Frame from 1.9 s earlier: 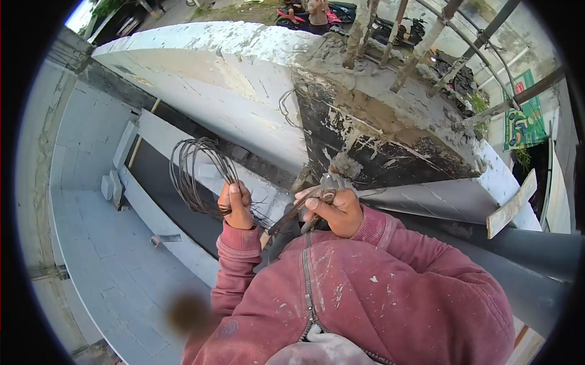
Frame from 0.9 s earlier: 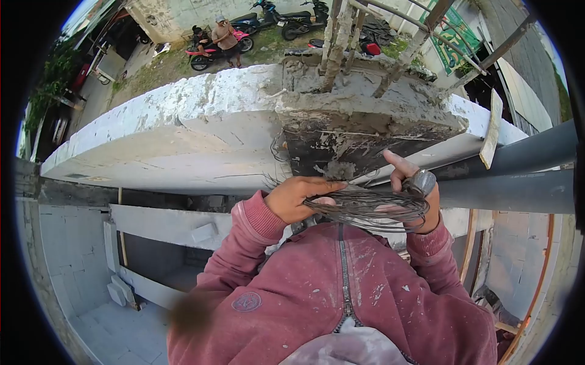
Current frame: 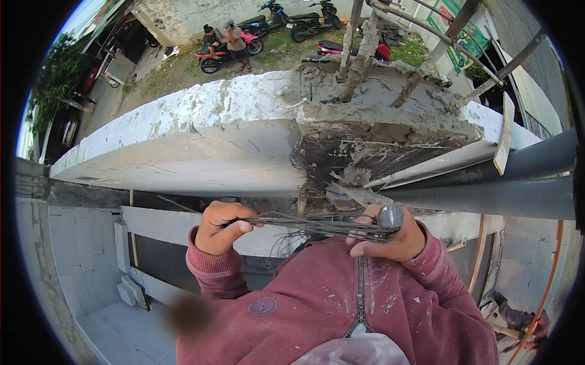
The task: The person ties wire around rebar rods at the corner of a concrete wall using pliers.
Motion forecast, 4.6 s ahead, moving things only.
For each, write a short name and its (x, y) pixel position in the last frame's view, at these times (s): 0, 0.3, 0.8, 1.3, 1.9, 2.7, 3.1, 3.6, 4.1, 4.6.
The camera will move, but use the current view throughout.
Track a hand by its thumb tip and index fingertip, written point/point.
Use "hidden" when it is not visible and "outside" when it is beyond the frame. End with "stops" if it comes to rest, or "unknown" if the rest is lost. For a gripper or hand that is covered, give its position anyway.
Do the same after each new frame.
coil of tie wire: (315, 224) (347, 212) (384, 191) (353, 176) (353, 175) (351, 176) (353, 174) (349, 174) (344, 175) (349, 173)
metal pliers: (388, 219) (396, 214) (431, 185) (380, 181) (384, 195) (384, 208) (429, 205) (421, 188) (370, 181) (345, 184)
left hand: (251, 226)/(256, 222) (295, 220)/(300, 220) (346, 196)/(346, 195) (329, 195)/(327, 195) (331, 191)/(328, 189) (336, 197)/(327, 190) (324, 199)/(316, 181) (335, 202)/(331, 188) (338, 199)/(339, 184) (340, 195)/(336, 183)
right hand: (355, 253)/(361, 237) (370, 233)/(376, 227) (412, 191)/(422, 183) (370, 186)/(377, 170) (376, 208)/(379, 192) (381, 214)/(382, 206) (422, 197)/(418, 197) (419, 192)/(413, 183) (364, 189)/(356, 183) (356, 188)/(351, 185)

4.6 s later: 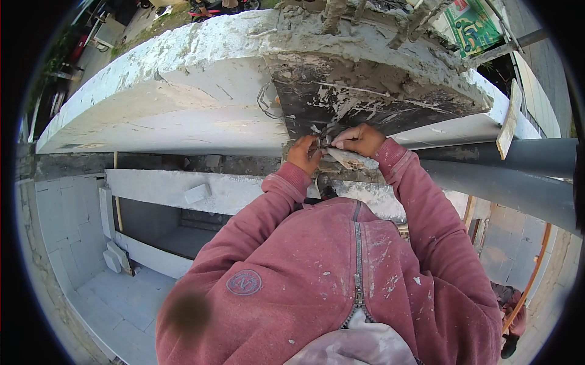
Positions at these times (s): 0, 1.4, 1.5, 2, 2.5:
left hand: (321, 153)/(318, 139) (314, 147)/(321, 135) (313, 145)/(319, 134) (280, 122)/(285, 113) (239, 52)/(229, 30)
right hand: (338, 146)/(334, 143) (379, 166)/(375, 166) (378, 168)/(373, 169) (392, 232)/(392, 226) (370, 227)/(369, 224)

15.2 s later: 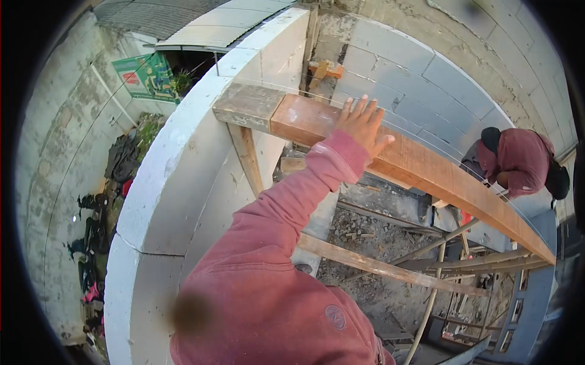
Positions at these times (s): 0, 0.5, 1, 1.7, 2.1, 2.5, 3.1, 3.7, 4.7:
left hand: (389, 138)/(378, 109) (385, 145)/(367, 116) (386, 148)/(368, 113) (389, 145)/(372, 116) (389, 145)/(379, 118) (384, 140)/(375, 109) (381, 134)/(368, 109) (379, 132)/(370, 108) (368, 113)/(355, 94)
right hand: (374, 318)/(375, 315) (378, 278)/(379, 275) (371, 284)/(372, 281) (357, 317)/(359, 314) (339, 336)/(340, 335) (335, 342)/(335, 342) (334, 340)/(334, 340) (329, 342)/(330, 343) (328, 335)/(327, 335)

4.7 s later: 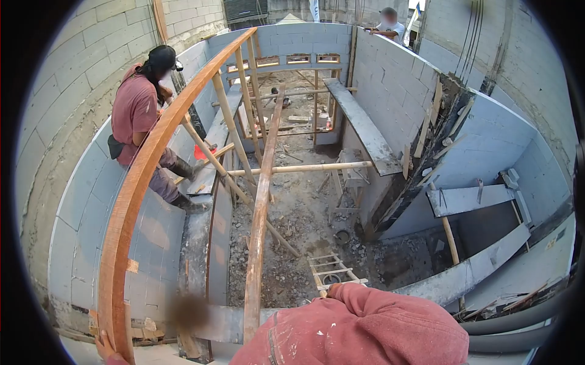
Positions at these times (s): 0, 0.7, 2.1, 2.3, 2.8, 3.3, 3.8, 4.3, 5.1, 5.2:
left hand: (100, 330)/(95, 335) (102, 334)/(99, 336) (248, 350)/(243, 351) (245, 340)/(239, 341) (228, 334)/(220, 337) (222, 335)/(217, 337) (218, 334)/(211, 329) (222, 330)/(214, 331) (229, 329)/(217, 327) (228, 330)/(216, 328)
right hand: (322, 299)/(325, 297) (326, 299)/(328, 296) (301, 330)/(307, 327) (305, 325)/(313, 321) (310, 322)/(318, 321) (293, 319)/(306, 322) (288, 322)/(297, 315) (259, 324)/(281, 316) (264, 320)/(289, 313) (263, 318)/(287, 312)

